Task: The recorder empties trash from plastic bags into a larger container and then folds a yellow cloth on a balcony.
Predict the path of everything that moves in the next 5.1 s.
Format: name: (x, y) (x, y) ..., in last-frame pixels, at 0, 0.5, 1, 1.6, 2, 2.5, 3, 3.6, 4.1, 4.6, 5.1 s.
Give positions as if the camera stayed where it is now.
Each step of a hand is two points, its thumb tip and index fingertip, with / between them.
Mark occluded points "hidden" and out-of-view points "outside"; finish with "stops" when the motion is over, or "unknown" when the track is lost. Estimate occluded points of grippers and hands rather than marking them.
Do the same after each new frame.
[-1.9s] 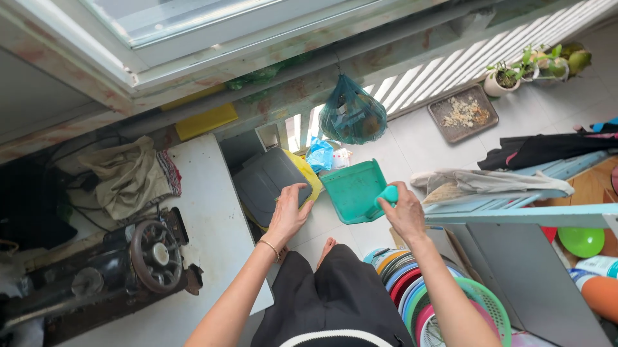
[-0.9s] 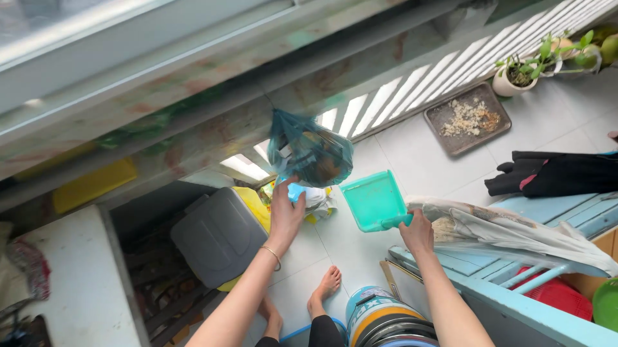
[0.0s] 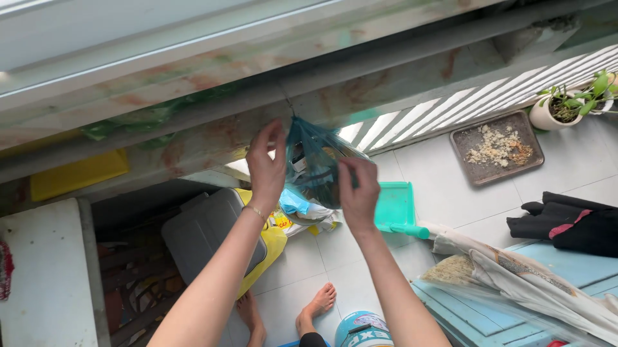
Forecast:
blue plastic bag of food scraps: (319, 166) (317, 173) (314, 175) (323, 173) (317, 191) (312, 189) (326, 190) (365, 245) (357, 247) (354, 251) (345, 247)
left hand: (283, 135)/(279, 121) (295, 116)/(296, 112) (294, 118)/(295, 115) (293, 120)/(300, 116) (294, 124)/(296, 116) (290, 122)/(294, 115) (286, 121)/(291, 113) (290, 127)/(294, 118) (292, 145)/(296, 136) (318, 256)/(320, 243) (317, 275)/(317, 263)
right hand: (342, 166)/(342, 160) (300, 141)/(308, 136) (297, 126)/(301, 123) (339, 131)/(335, 141) (277, 153)/(294, 150) (293, 145)/(298, 150) (330, 173)/(335, 186) (379, 233)/(377, 238) (370, 251)/(372, 259) (357, 254)/(355, 258) (354, 251)/(359, 249)

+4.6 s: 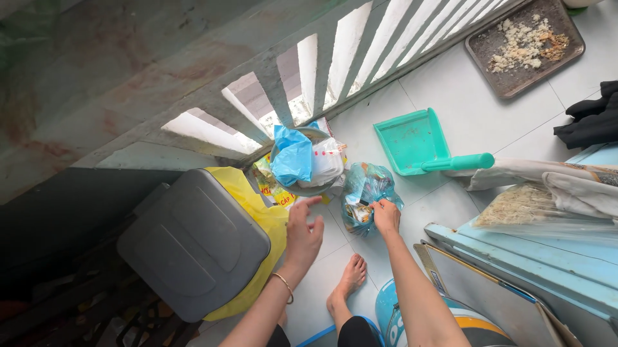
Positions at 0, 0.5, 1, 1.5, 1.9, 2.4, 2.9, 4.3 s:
blue plastic bag of food scraps: (369, 198) (358, 197) (365, 230) stops
metal bucket stuffed with plastic waste: (307, 160) (307, 160) (321, 169) (319, 173) (352, 144) (373, 138) (374, 151) (374, 151)
printed yellow and white rice sack: (273, 185) (273, 185) (273, 185) (273, 185) (273, 185) (273, 185) (273, 185) (324, 207)
left hand: (319, 217)/(319, 197) (327, 240)/(324, 225) (322, 204)/(312, 205) (320, 198)/(317, 194) (342, 165)/(341, 160) (361, 153)/(359, 150) (343, 176)/(339, 164) (333, 178)/(333, 175)
right hand: (374, 200)/(373, 206) (371, 198)/(377, 193) (366, 191)/(371, 184) (407, 196)/(415, 195) (423, 179)/(442, 181) (420, 184)/(440, 182) (424, 189)/(446, 185) (385, 188)/(389, 187)

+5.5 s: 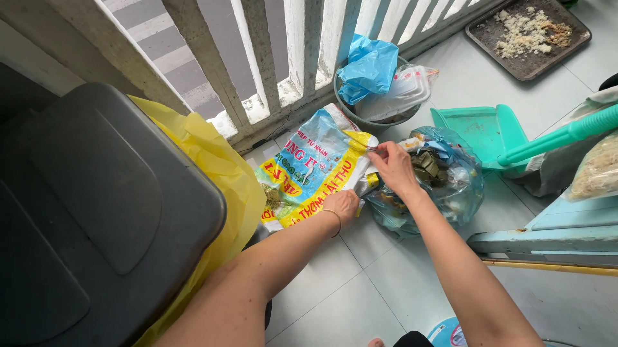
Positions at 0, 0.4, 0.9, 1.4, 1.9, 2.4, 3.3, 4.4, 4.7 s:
printed yellow and white rice sack: (314, 169) (311, 173) (317, 182) (328, 185) (347, 179) (407, 152) (553, 37) (584, 51) (584, 70)
left hand: (348, 204)/(346, 200) (271, 165)/(258, 157) (287, 186)/(272, 175) (299, 184)/(285, 182) (313, 177)/(306, 178) (346, 140)/(347, 138) (467, 20)/(453, 14) (420, 78)/(404, 76) (362, 154)/(368, 147)
right hand: (371, 152)/(379, 150) (352, 172)/(375, 158) (358, 178)/(370, 164) (374, 169)/(373, 168) (396, 153)/(395, 146) (532, 80)/(509, 92) (611, 54)/outside (594, 80)/outside (604, 93)/outside

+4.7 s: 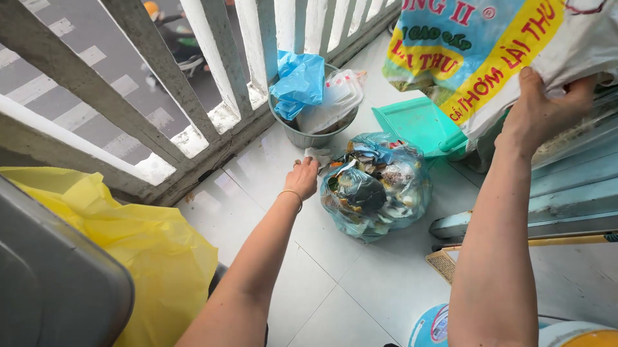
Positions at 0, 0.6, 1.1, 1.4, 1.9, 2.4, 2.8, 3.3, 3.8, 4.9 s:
printed yellow and white rice sack: (488, 60) (512, 68) (531, 34) outside (413, 84) (309, 131) (315, 122) (311, 150) (329, 207) (244, 184)
white paper scrap: (317, 156) (326, 160) (381, 163) (415, 171) hidden hidden hidden hidden hidden hidden
left hand: (313, 176)/(318, 166) (318, 173)/(316, 175) (355, 194)/(374, 181) (429, 123)/(402, 12) outside outside/(187, 15) outside outside (287, 79)/outside (237, 144)/(264, 141)
right hand: (525, 72)/(565, 48) (555, 82)/(597, 68) (563, 59)/(609, 54) outside outside (451, 8)/outside (387, 25)/(372, 33) (421, 23)/(414, 44) (340, 72)/(327, 82) (288, 180)/(278, 162)

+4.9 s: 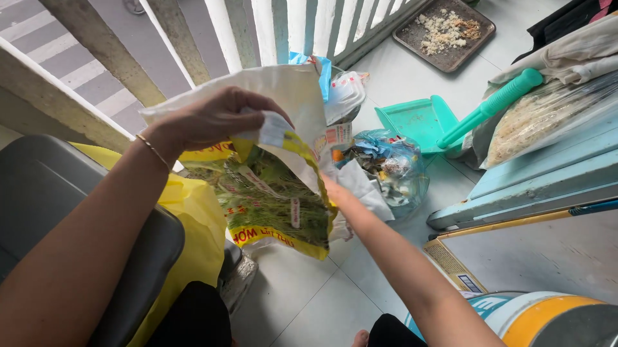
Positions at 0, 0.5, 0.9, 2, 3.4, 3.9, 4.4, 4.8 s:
printed yellow and white rice sack: (266, 169) (240, 180) (249, 182) (270, 177) (254, 150) (247, 150) (240, 150) (255, 144)
orange peel: (337, 154) (337, 154) (337, 154) hidden hidden hidden hidden (382, 159)
left hand: (267, 129)/(284, 129) (176, 56)/(179, 75) (196, 68)/(177, 76) (289, 155)/(290, 141) (83, 73)/(84, 69) unknown
right hand: (298, 171)/(289, 158) (295, 226)/(291, 228) (318, 252)/(315, 236) (313, 109)/(306, 105) (314, 180)/(321, 177) (335, 174)/(335, 155) (324, 186)/(323, 186) (380, 147)/(381, 141)

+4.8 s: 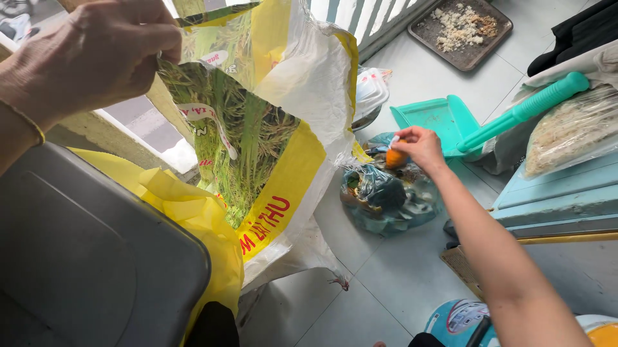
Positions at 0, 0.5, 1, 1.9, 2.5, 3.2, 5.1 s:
blue plastic bag of food scraps: (390, 188) (398, 190) (388, 205) hidden hidden (228, 228) hidden
printed yellow and white rice sack: (266, 145) (275, 145) (264, 173) (248, 183) (218, 244) (252, 235) (223, 125)
orange peel: (395, 158) (397, 158) (428, 144) (597, 67) (257, 200) (254, 193) hidden
left hand: (155, 57)/(167, 54) (171, 71)/(182, 74) (178, 182)/(165, 156) (174, 164)/(204, 156) (179, 196)/(188, 180) (195, 187)/(192, 177) (45, 55)/(88, 41)
right hand: (392, 144)/(394, 137) (387, 157)/(398, 128) (395, 171)/(393, 164) outside (230, 134)/(231, 130) (241, 166)/(238, 150) outside/(386, 12)

